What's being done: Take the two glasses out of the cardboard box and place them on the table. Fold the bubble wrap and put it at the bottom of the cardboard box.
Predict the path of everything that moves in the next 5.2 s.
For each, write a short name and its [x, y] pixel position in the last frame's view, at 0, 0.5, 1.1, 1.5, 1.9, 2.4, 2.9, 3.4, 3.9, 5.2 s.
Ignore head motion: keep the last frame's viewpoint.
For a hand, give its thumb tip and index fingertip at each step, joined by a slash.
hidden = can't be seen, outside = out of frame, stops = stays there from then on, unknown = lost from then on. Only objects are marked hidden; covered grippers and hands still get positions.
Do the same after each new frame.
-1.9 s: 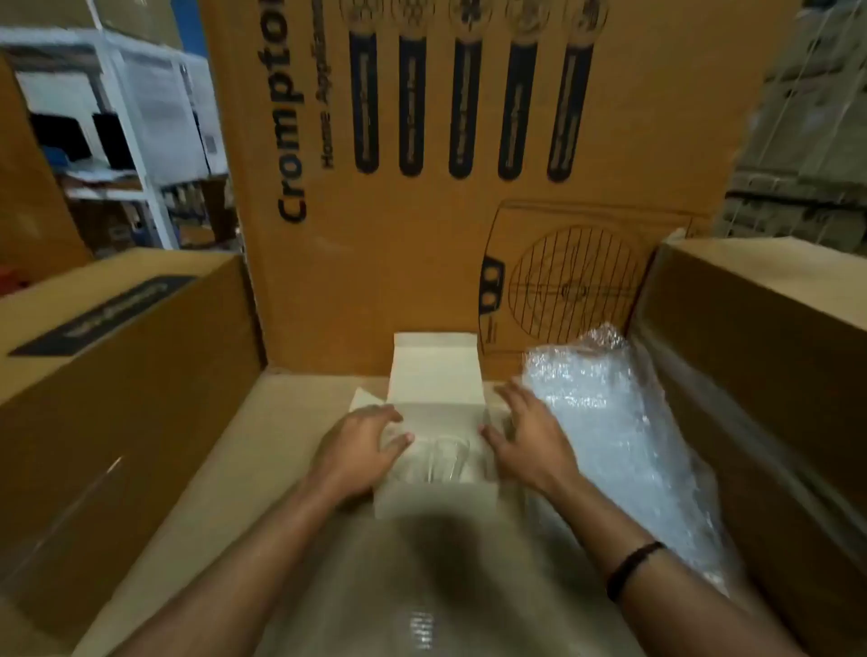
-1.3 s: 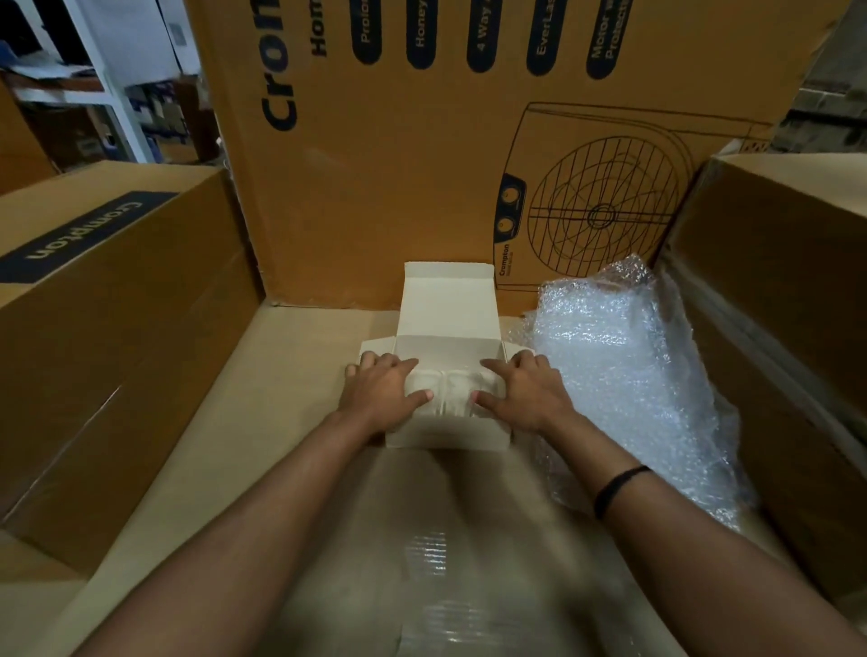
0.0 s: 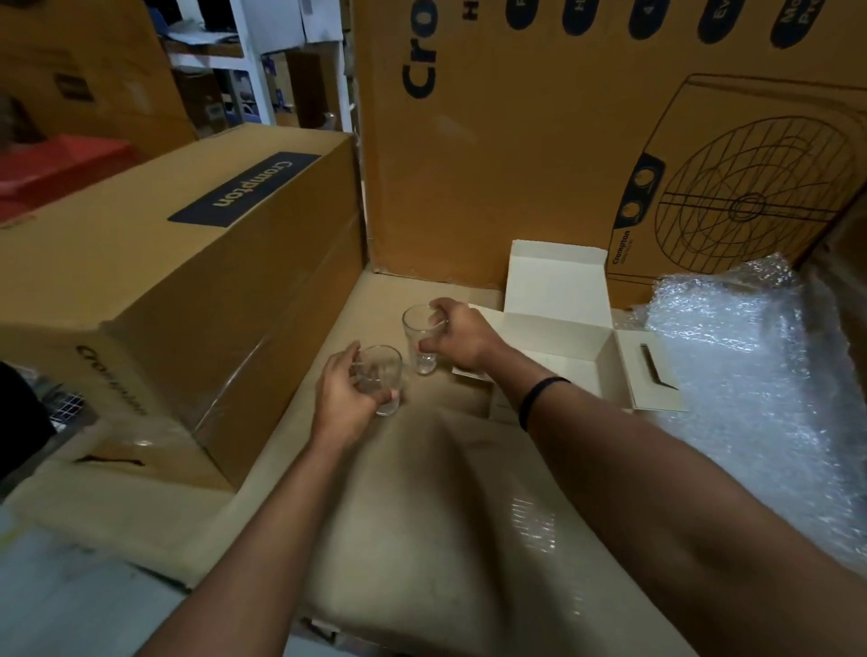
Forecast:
bubble wrap sheet: [745, 400] [745, 400] [745, 400] [745, 400] [732, 410] [743, 481] [707, 485] [706, 485] [612, 458] [550, 499]
left hand: [398, 395]/[356, 341] [401, 386]/[348, 334] [524, 418]/[520, 380] [585, 419]/[589, 384] [598, 421]/[589, 388] [660, 521]/[662, 476] [642, 478]/[641, 463] [640, 507]/[617, 424] [525, 419]/[503, 435] [476, 442]/[494, 413]
right hand: [415, 347]/[430, 305] [424, 347]/[445, 290] [596, 412]/[631, 378] [705, 426]/[720, 393] [774, 401]/[760, 401] [692, 462]/[683, 481] [757, 439]/[757, 453] [767, 457]/[792, 490] [754, 486]/[740, 482] [553, 530]/[544, 518]

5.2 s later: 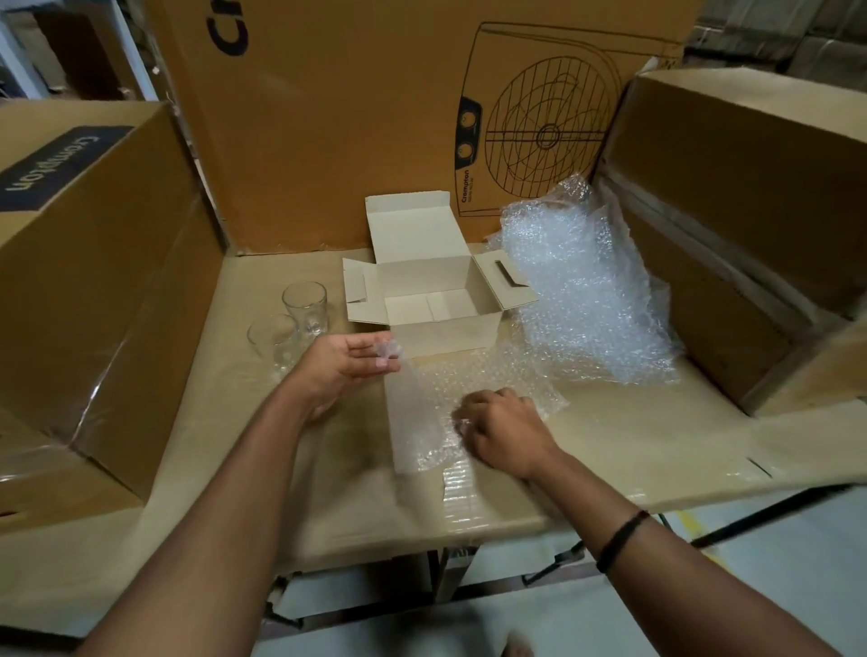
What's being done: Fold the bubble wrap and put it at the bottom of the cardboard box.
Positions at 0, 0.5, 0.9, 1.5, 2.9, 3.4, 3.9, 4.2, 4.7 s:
bubble wrap sheet: [454, 400] [466, 397] [488, 399] [471, 392] [430, 297] [433, 304] [429, 314] [424, 314] [438, 306]
left hand: [381, 371]/[390, 343] [456, 350]/[443, 315] [456, 412]/[446, 378] [426, 376]/[421, 369] [397, 306]/[381, 293] [414, 322]/[417, 302] [397, 322]/[391, 311] [396, 329]/[385, 316] [403, 307]/[404, 301]
right hand: [462, 422]/[454, 419] [496, 388]/[499, 378] [543, 374]/[548, 380] [511, 382]/[529, 345] [462, 284]/[460, 279] [459, 311]/[442, 278] [468, 324]/[454, 298] [456, 317]/[434, 290] [462, 280]/[458, 256]

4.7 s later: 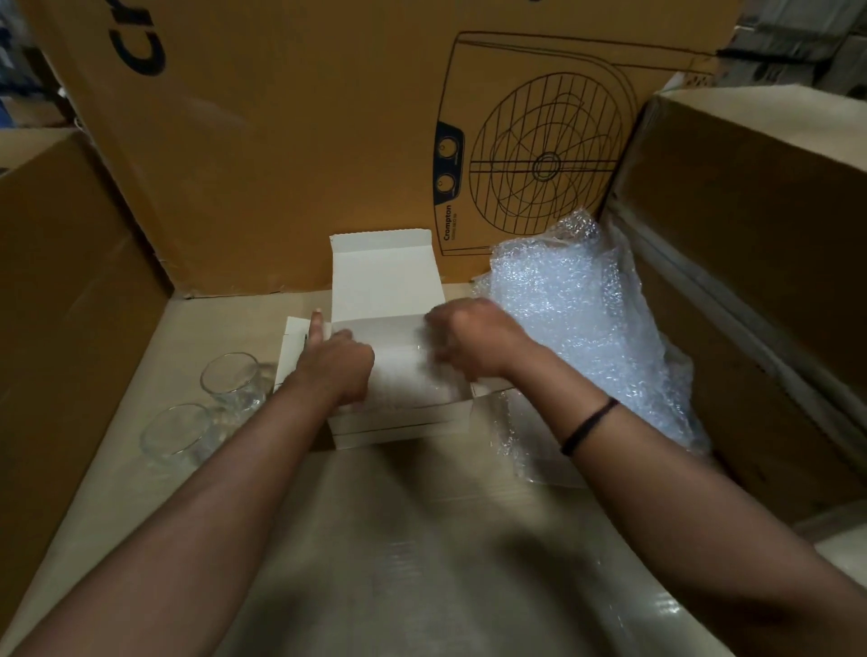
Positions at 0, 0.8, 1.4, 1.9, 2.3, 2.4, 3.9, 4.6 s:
bubble wrap sheet: [576, 332] [559, 325] [473, 435] [414, 477] [413, 468] [420, 467] [450, 488] [439, 506]
left hand: [358, 382]/[362, 371] [379, 432]/[399, 388] [411, 531]/[406, 493] [256, 475]/[254, 493] [245, 458]/[254, 449] [261, 449]/[268, 416] [367, 490]/[329, 435] [346, 474]/[321, 435]
right hand: [430, 354]/[428, 319] [584, 362]/[576, 373] [459, 496]/[461, 523] [390, 570]/[413, 487] [348, 610]/[373, 506] [343, 617]/[369, 514] [516, 504]/[517, 509] [439, 497]/[449, 418]

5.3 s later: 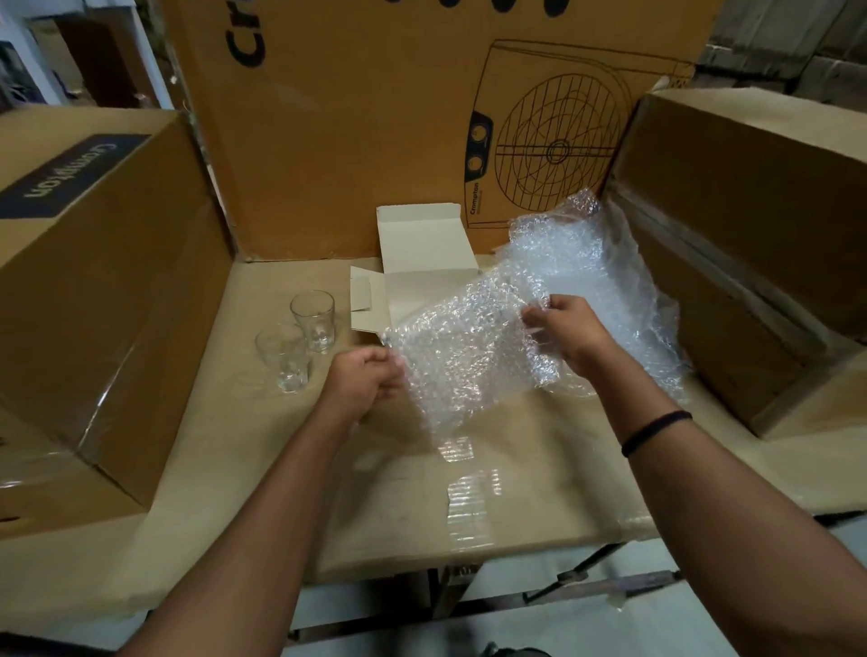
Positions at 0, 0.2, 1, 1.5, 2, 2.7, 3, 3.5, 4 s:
bubble wrap sheet: [471, 345] [461, 342] [436, 308] [432, 308] [433, 311] [429, 322] stops
left hand: [401, 365]/[401, 368] [387, 324]/[390, 321] [393, 281]/[389, 270] [374, 288]/[386, 272] [404, 297]/[407, 283] [418, 334]/[410, 323] [418, 333]/[422, 305] [416, 333]/[404, 315] [417, 335]/[402, 321]
right hand: [523, 314]/[527, 319] [519, 321]/[532, 301] [513, 274]/[501, 266] [495, 290]/[486, 275] [480, 291]/[473, 274] [464, 326]/[451, 303] [469, 338]/[448, 304] [482, 322]/[473, 305] [469, 335]/[465, 311]

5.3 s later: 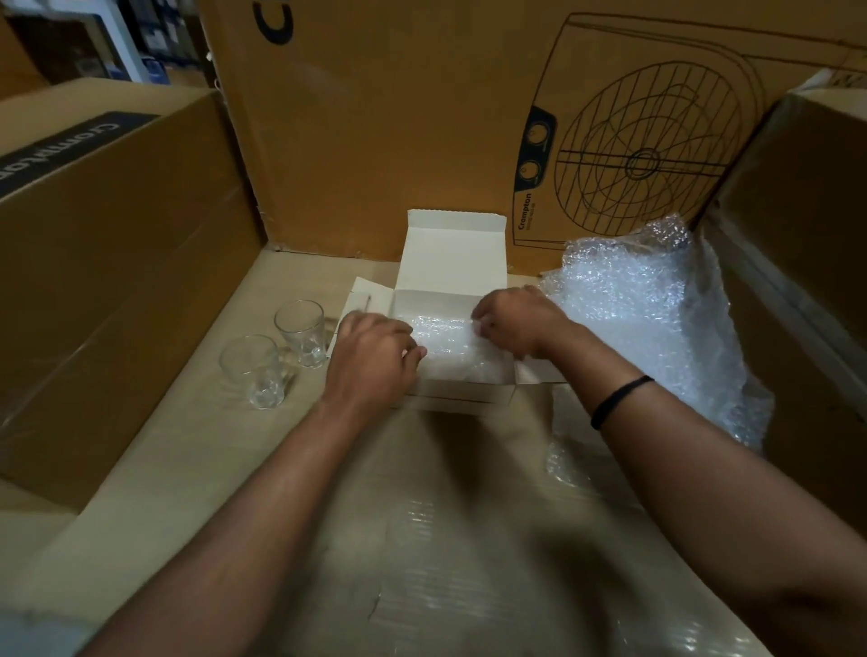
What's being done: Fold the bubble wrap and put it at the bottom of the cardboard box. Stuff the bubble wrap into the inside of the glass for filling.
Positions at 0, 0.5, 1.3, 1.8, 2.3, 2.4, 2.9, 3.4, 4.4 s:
clear drinking glass: [255, 370] [255, 370] [336, 409] [405, 409] [387, 412] stops
clear drinking glass: [302, 332] [302, 332] [421, 327] [508, 443] [487, 436] [487, 436] [482, 428] stops
bubble wrap sheet: [648, 332] [648, 332] [648, 332] [648, 332] [648, 332] [648, 332] [618, 351] [621, 363] [638, 325]
left hand: [421, 348]/[410, 351] [280, 393]/[207, 379] [356, 439]/[328, 395] [415, 451]/[394, 397] [406, 446]/[362, 404] [450, 462]/[409, 417] [496, 463]/[476, 433] [492, 458]/[473, 423] [478, 484]/[445, 403]
right hand: [474, 324]/[472, 314] [298, 342]/[308, 273] [406, 335]/[460, 262] [481, 457]/[533, 399] [527, 435]/[566, 389] [567, 418]/[594, 384] [620, 375]/[619, 344] [634, 357]/[628, 363] [721, 292]/[703, 308]

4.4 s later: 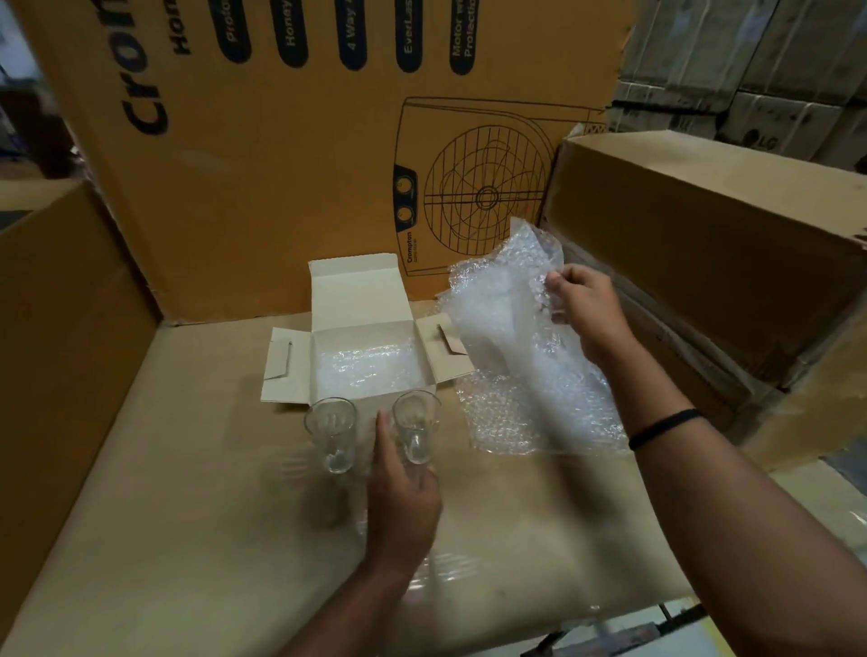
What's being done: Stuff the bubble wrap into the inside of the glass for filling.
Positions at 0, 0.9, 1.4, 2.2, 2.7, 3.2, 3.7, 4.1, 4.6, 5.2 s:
bubble wrap sheet: [512, 312] [362, 310] [366, 303] [343, 291] [350, 288] [351, 287] [345, 311] [355, 317] [350, 302] [343, 306]
left hand: [426, 467]/[382, 407] [311, 286]/[315, 283] [333, 272]/[339, 285] [282, 267]/[302, 268] [282, 284]/[293, 288] [281, 280]/[294, 280] [270, 274]/[277, 280] [311, 306]/[283, 260] [308, 280]/[311, 284] [266, 260]/[304, 275]
right hand: [553, 273]/[545, 286] [403, 279]/[396, 270] [407, 229]/[409, 228] [375, 268]/[378, 286] [395, 266]/[390, 253] [395, 235]/[393, 246] [383, 267]/[399, 264] [391, 287]/[383, 261] [391, 268]/[387, 271] [386, 282]/[393, 287]

